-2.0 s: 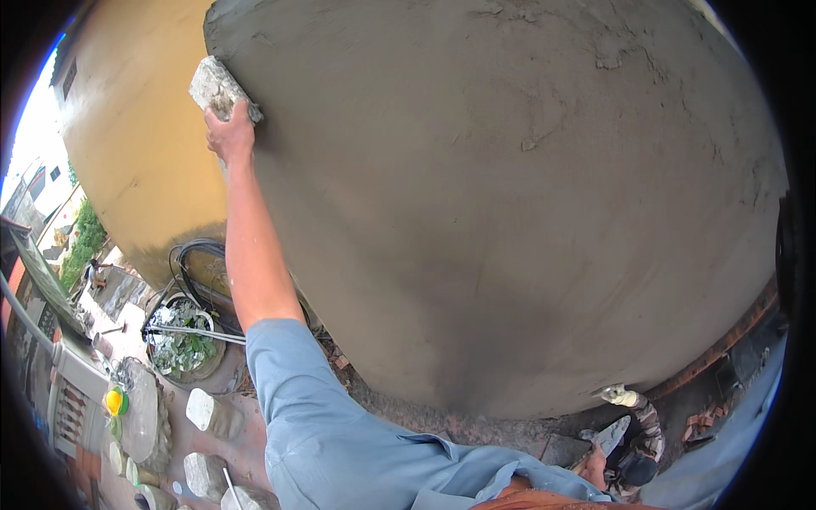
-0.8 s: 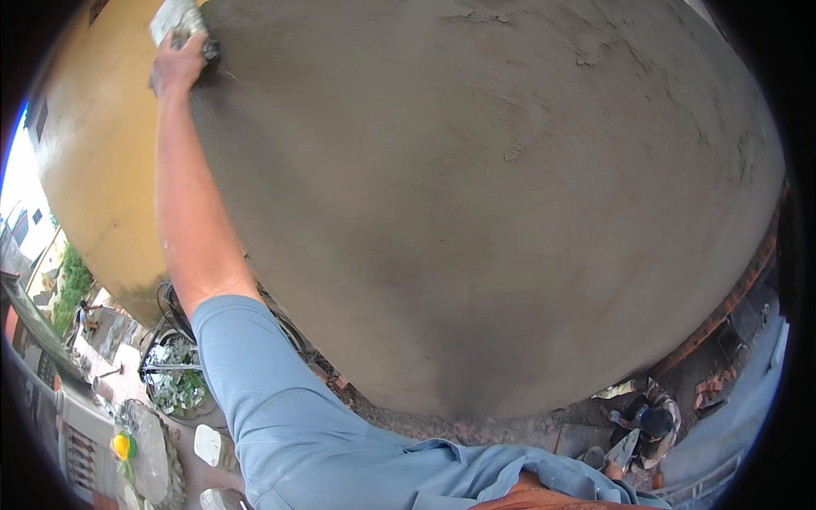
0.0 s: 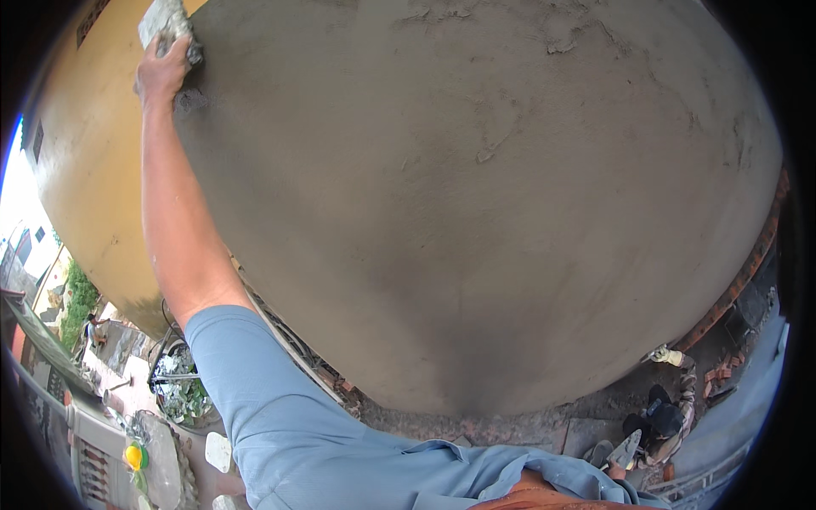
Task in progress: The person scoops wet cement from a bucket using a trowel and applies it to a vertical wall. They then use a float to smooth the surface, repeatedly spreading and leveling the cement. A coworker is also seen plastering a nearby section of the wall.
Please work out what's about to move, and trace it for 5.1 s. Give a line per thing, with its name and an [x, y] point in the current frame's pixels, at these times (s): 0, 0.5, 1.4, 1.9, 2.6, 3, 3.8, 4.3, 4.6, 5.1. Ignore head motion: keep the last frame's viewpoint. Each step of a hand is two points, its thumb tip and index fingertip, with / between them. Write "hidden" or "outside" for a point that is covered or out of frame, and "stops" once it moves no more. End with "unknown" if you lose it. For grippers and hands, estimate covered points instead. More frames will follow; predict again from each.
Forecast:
white rectangular plastering float: [168, 31] [155, 56] [137, 121] [142, 127] [193, 101] [160, 86] [134, 92] [156, 49] [189, 152] [229, 171]
pointed metal trowel: [625, 450] [635, 460] [606, 455] [610, 455] [612, 451] [617, 452] [620, 459] [618, 448] [615, 448] [609, 448]
left hand: [179, 47]/[155, 46] [172, 62]/[150, 67] [152, 120]/[134, 126] [150, 124]/[135, 132] [212, 133]/[177, 120] [169, 99]/[142, 102] [153, 98]/[139, 102] [178, 63]/[161, 62] [211, 163]/[177, 155] [264, 197]/[224, 177]
right hand: [603, 468]/[607, 461] [605, 474]/[606, 475] [587, 467]/[587, 465] [591, 467]/[590, 469] [593, 460]/[593, 463] [600, 464]/[591, 469] [601, 470]/[596, 479] [600, 462]/[598, 471] stops

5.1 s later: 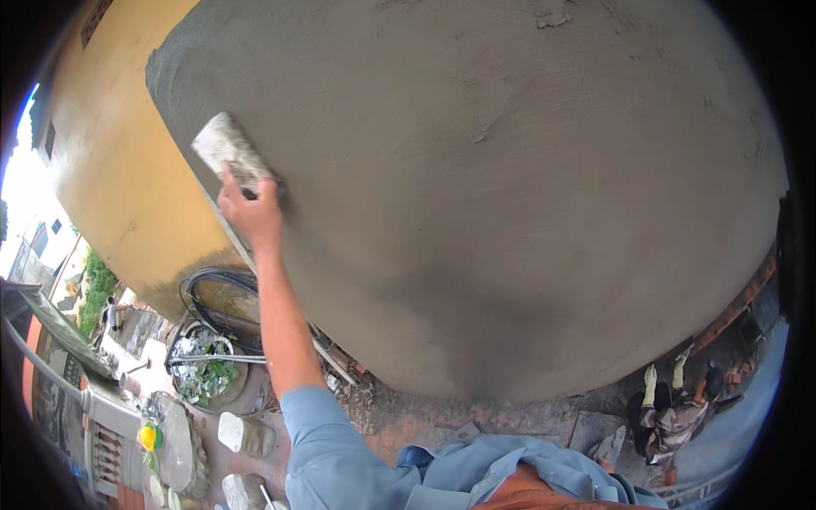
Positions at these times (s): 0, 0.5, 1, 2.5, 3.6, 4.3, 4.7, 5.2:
white rectangular plastering float: [233, 157] [332, 20] outside [414, 26] [314, 99] [502, 220] [317, 269] [277, 281]
pointed metal trowel: [611, 445] [607, 459] [609, 458] [579, 462] [566, 460] [569, 462] [584, 456] [588, 452]
left hand: [267, 180]/[228, 163] [341, 67]/[313, 18] outside [411, 86]/[406, 26] [346, 123]/[309, 81] [495, 236]/[496, 206] [345, 272]/[310, 275] [292, 279]/[270, 286]
right hand: [598, 457]/[595, 465] [588, 468]/[585, 473] [592, 467]/[588, 471] [558, 475]/[559, 475] [549, 470]/[547, 472] [554, 470]/[555, 474] [563, 466]/[564, 470] [571, 464]/[571, 469]

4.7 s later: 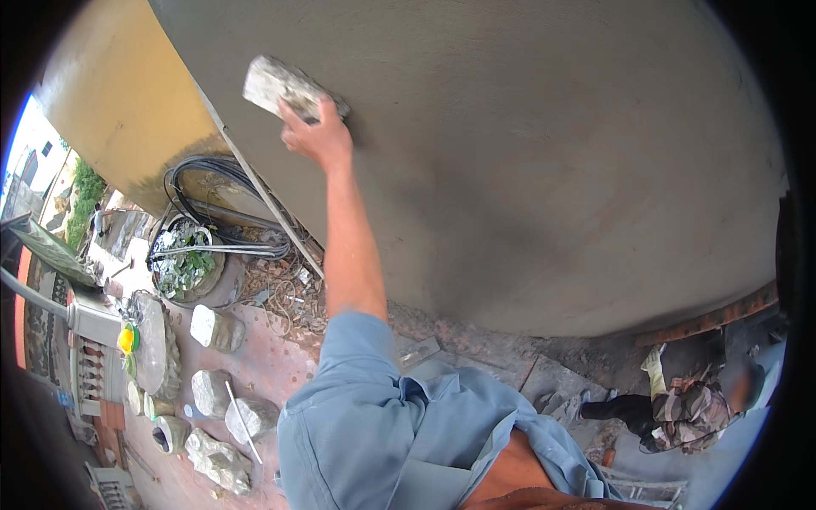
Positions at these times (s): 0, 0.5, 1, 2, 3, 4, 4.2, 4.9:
white rectangular plastering float: [292, 93] [246, 124] [252, 117] [289, 83] [555, 31] [427, 7] outside hidden
pointed metal trowel: [567, 409] [573, 407] [577, 404] [574, 403] [585, 408] [576, 397] [578, 396] [568, 412]
left hand: [327, 98]/[282, 104] [264, 120]/[239, 132] [269, 113]/[246, 117] [321, 86]/[274, 91] [560, 67]/[554, 23] [462, 72]/[441, 13] outside unknown
right hand: [544, 415]/[543, 420] [553, 415]/[551, 422] [560, 417]/[556, 423] [559, 417]/[556, 424] [565, 422]/[570, 424] [559, 413]/[557, 410] [558, 414]/[556, 411] [542, 426]/[545, 425]

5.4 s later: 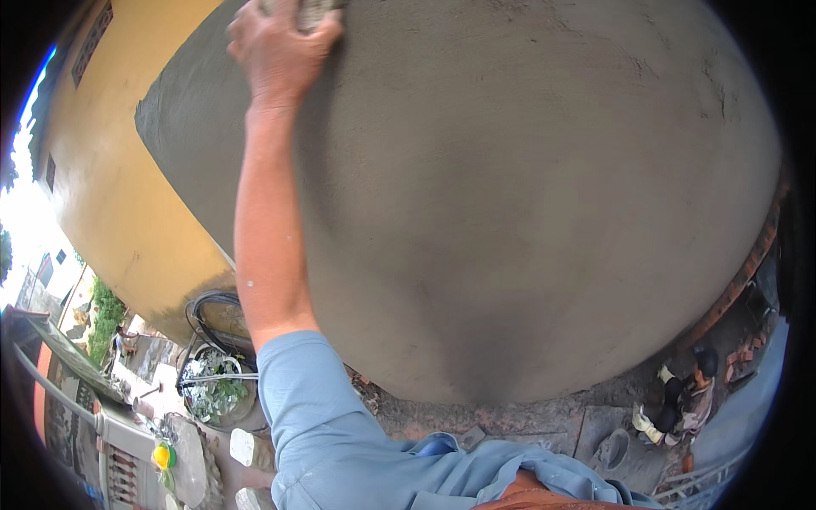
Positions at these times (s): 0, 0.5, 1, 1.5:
white rectangular plastering float: [307, 10] [150, 110] [182, 69] outside
pointed metal trowel: [611, 454] [608, 439] [600, 444] [597, 437]
left hand: [327, 20]/outside [166, 116]/[146, 122] [206, 87]/[173, 80] outside
right hand: [577, 476]/[582, 475] [591, 450]/[589, 455] [585, 456]/[586, 461] [577, 455]/[577, 459]

